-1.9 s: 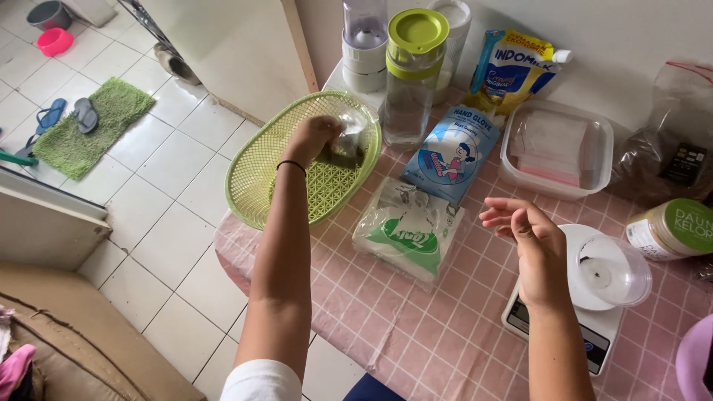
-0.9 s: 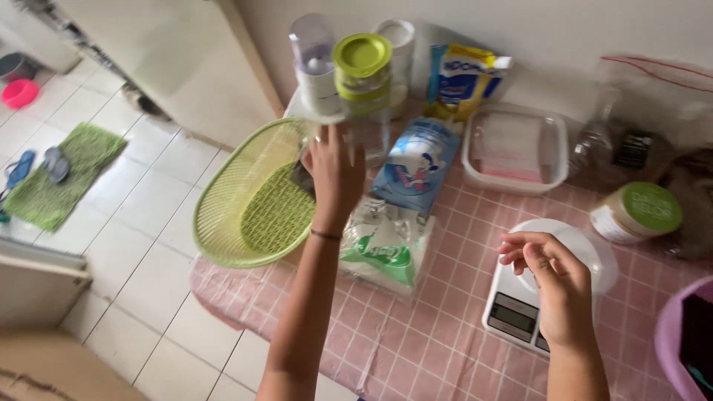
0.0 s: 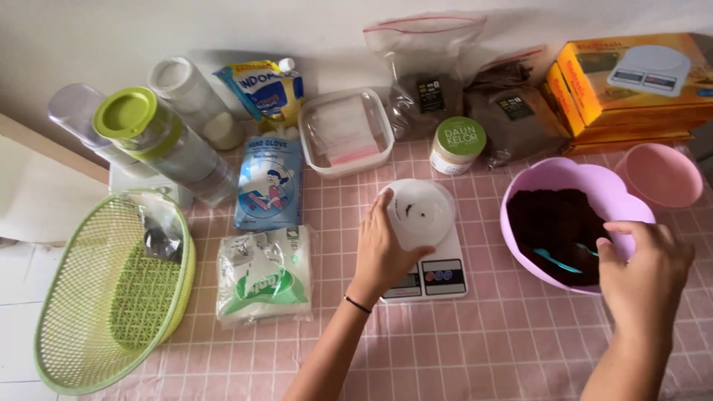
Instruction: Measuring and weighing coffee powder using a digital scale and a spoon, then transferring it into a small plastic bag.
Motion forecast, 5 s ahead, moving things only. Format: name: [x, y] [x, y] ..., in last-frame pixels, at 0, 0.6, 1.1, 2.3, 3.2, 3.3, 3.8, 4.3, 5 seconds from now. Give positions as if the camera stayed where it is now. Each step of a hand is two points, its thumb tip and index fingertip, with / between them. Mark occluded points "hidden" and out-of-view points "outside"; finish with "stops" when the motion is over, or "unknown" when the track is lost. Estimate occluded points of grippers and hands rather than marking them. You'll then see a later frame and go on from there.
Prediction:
small clear plastic cup: [419, 214] [424, 196] [422, 190] [434, 193] stops
turquoise plastic spoon: [557, 261] [557, 261] [580, 231] [566, 225] [578, 217] [568, 213] [577, 208] [582, 206] [584, 207]
left hand: [431, 252]/[387, 193] [431, 223]/[394, 178] [428, 222]/[392, 175] [378, 241]/[369, 222] [372, 245]/[373, 233] [370, 244]/[371, 233] [372, 238]/[372, 229] [374, 239]/[373, 228] [387, 246]/[382, 222]
right hand: [604, 244]/[608, 229] [587, 261]/[583, 233] [589, 228]/[592, 226] [585, 224]/[574, 223] [600, 223]/[596, 213] [590, 218]/[586, 210] [601, 213]/[594, 208] [608, 213]/[600, 207] [611, 215]/[600, 207]

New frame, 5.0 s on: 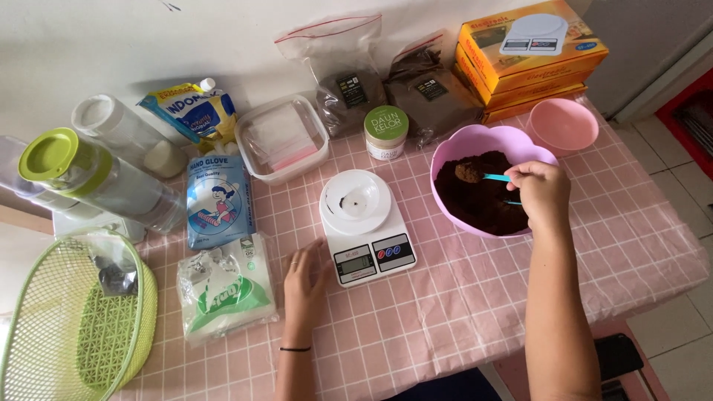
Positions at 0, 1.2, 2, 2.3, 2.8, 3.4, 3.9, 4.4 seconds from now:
turquoise plastic spoon: [490, 176] [486, 175] [480, 175] [473, 172] [400, 185] [378, 188] [396, 180] [497, 154]
left hand: [331, 262]/[322, 240] [353, 278]/[330, 234] [356, 279]/[334, 235] [356, 278]/[333, 236] [360, 277]/[335, 237] [365, 292]/[335, 236] stops
right hand: [514, 176]/[504, 173] [510, 174]/[501, 171] [503, 173]/[497, 170] [499, 170]/[490, 168] [417, 181]/[413, 179] [395, 188]/[390, 189] [408, 179]/[409, 178] [514, 158]/[515, 154]

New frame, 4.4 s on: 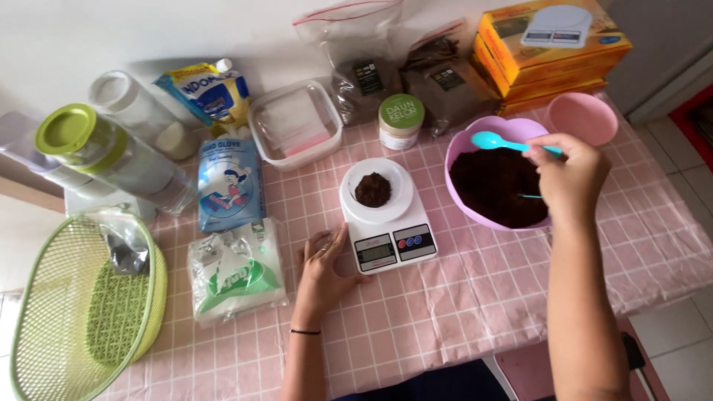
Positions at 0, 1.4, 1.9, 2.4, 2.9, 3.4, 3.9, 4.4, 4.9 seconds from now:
turquoise plastic spoon: [513, 145] [512, 162] [512, 157] [503, 151] [406, 166] [383, 174] [481, 142] [523, 159] [514, 168]
right hand: [530, 149]/[532, 145] [535, 161]/[527, 157] [535, 157]/[528, 150] [528, 149]/[520, 144] [421, 159]/[416, 155] [404, 167]/[394, 177] [497, 137]/[495, 138] [538, 163]/[531, 154] [537, 172]/[523, 163]

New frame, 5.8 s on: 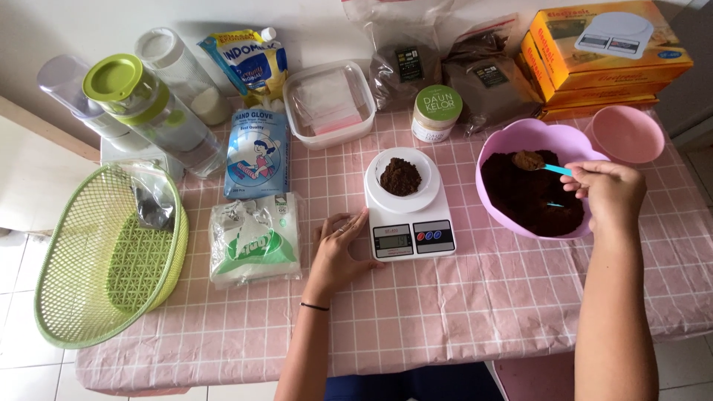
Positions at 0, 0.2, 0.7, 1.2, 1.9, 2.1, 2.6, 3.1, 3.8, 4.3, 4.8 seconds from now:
turquoise plastic spoon: [550, 167] [551, 166] [554, 168] [543, 177] [550, 162] [541, 154] [437, 162] [413, 176] [438, 163] [438, 164] [431, 172]
left hand: [382, 264]/[366, 211] [381, 265]/[366, 211] [383, 266]/[364, 207] [384, 264]/[364, 207] [379, 261]/[361, 205] [379, 260]/[360, 206] [300, 227]/[310, 200] [300, 223]/[315, 201] [304, 224]/[319, 202] stops
right hand: [573, 169]/[569, 165] [574, 170]/[569, 163] [574, 166]/[569, 163] [561, 175]/[551, 172] [576, 164]/[573, 160] [566, 156]/[562, 151] [448, 160]/[447, 154] [435, 172]/[421, 175] [455, 157]/[450, 163] [453, 158]/[449, 162] [447, 165]/[442, 169]

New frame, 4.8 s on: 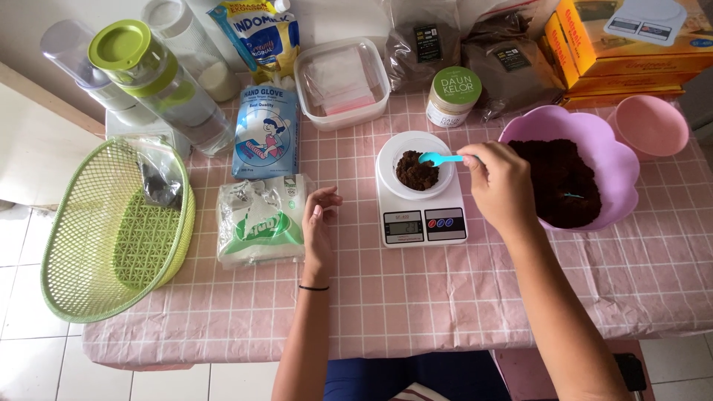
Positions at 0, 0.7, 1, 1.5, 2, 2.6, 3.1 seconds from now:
turquoise plastic spoon: [449, 159] [443, 165] [457, 154] [566, 146] [595, 145] [631, 137] [570, 146]
right hand: [466, 153]/[460, 157] [458, 164]/[453, 160] [479, 153]/[475, 148] [591, 152]/[588, 146] [629, 165]/[615, 151] [656, 143]/[677, 138] [602, 138]/[612, 145]

